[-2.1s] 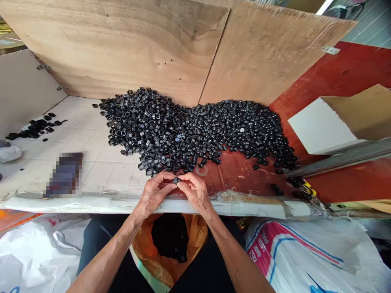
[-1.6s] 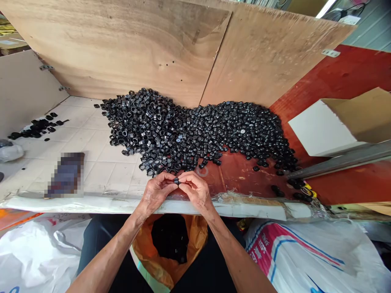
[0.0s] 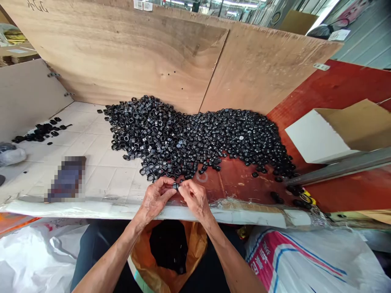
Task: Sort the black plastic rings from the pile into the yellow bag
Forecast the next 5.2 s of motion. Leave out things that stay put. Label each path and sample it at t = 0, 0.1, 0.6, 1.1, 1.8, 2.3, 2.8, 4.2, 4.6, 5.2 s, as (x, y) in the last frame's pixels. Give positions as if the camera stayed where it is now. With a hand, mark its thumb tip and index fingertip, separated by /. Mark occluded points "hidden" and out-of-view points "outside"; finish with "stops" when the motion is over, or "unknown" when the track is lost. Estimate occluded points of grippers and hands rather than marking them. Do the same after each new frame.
black plastic ring: (175, 186) (176, 186) (176, 186) (176, 187) (176, 212) hidden hidden hidden hidden hidden
left hand: (176, 189)/(173, 185) (176, 190)/(174, 185) (176, 190)/(174, 185) (177, 190)/(175, 187) (175, 211)/(175, 207) (170, 184)/(174, 182) (170, 189)/(173, 185) (175, 189)/(175, 182) stops
right hand: (180, 188)/(180, 192) (180, 187)/(180, 192) (180, 189)/(178, 188) (180, 189)/(179, 188) (181, 196)/(183, 197) (184, 188)/(181, 189) (184, 186)/(178, 184) (182, 184)/(179, 182) (181, 184)/(178, 183) (179, 186)/(186, 191)

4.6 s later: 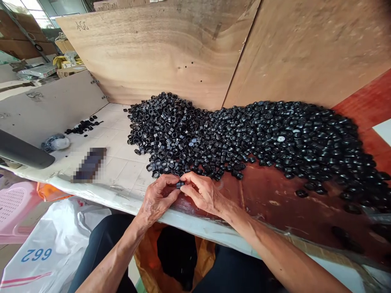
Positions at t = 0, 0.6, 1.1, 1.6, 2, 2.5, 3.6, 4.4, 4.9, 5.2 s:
black plastic ring: (180, 184) (177, 184) (178, 184) (175, 191) (176, 192) (175, 203) hidden hidden hidden hidden
left hand: (176, 191)/(178, 184) (175, 189)/(175, 183) (176, 190)/(176, 183) (177, 196)/(176, 190) (175, 197)/(175, 191) (171, 207)/(177, 201) (178, 187)/(181, 179) (181, 189)/(181, 186) (179, 188)/(178, 185) (178, 188)/(176, 183)
right hand: (184, 186)/(181, 184) (181, 188)/(189, 195) (183, 188)/(185, 190) (181, 192)/(182, 194) (180, 192)/(180, 193) (180, 195)/(184, 198) (187, 184)/(179, 180) (184, 185)/(183, 183) (184, 186)/(187, 193) (183, 189)/(188, 193)

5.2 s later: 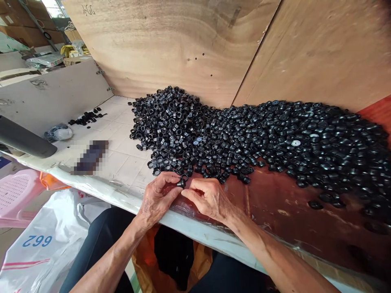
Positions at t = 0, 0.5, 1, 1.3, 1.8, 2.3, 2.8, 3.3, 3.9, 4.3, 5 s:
black plastic ring: hidden hidden (184, 180) (186, 180) (187, 178) (188, 180) (188, 181) (188, 180) (186, 178) (187, 180) (195, 208)
left hand: (179, 188)/(177, 184) (177, 199)/(184, 198) (184, 182)/(186, 178) (184, 183)/(183, 187) (187, 183)/(182, 176) (188, 185)/(184, 178) (188, 186)/(186, 180) (187, 185)/(186, 179) (185, 183)/(183, 177) (185, 184)/(186, 179) (181, 193)/(175, 195)
right hand: (184, 190)/(189, 195) (184, 194)/(187, 201) (194, 179)/(185, 173) (195, 180)/(191, 176) (191, 179)/(192, 179) (188, 180)/(187, 176) (190, 178)/(189, 182) (190, 179)/(188, 173) (187, 183)/(194, 191) (190, 182)/(189, 182) (208, 180)/(212, 175)

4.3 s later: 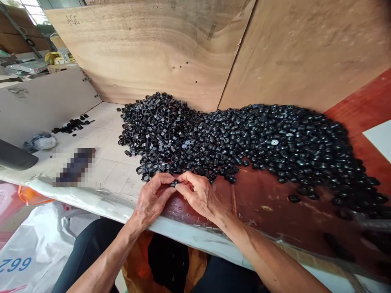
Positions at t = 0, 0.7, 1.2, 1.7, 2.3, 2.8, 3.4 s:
black plastic ring: (174, 184) (182, 211) stops
black plastic ring: hidden hidden hidden (159, 190) (164, 195) (169, 192) (170, 192)
left hand: (173, 188)/(174, 183) (171, 197)/(165, 200) (153, 189)/(147, 182) (163, 191)/(161, 187) (165, 198)/(168, 189) (167, 197)/(170, 188) (170, 198)/(168, 192)
right hand: (178, 185)/(177, 186) (197, 182)/(200, 177) (180, 189)/(174, 185) (185, 184)/(184, 185) (177, 198)/(176, 197) (177, 193)/(170, 191) (175, 192)/(173, 193)

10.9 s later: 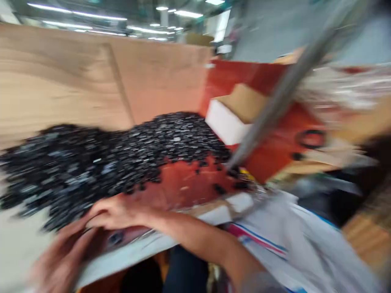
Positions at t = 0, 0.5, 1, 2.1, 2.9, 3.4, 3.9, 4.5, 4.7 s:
black plastic ring: (115, 239) (115, 239) (115, 239) (115, 239) (110, 246) (84, 277) (99, 254) stops
black plastic cap: hidden hidden hidden hidden hidden hidden (103, 220) (99, 229) (96, 221)

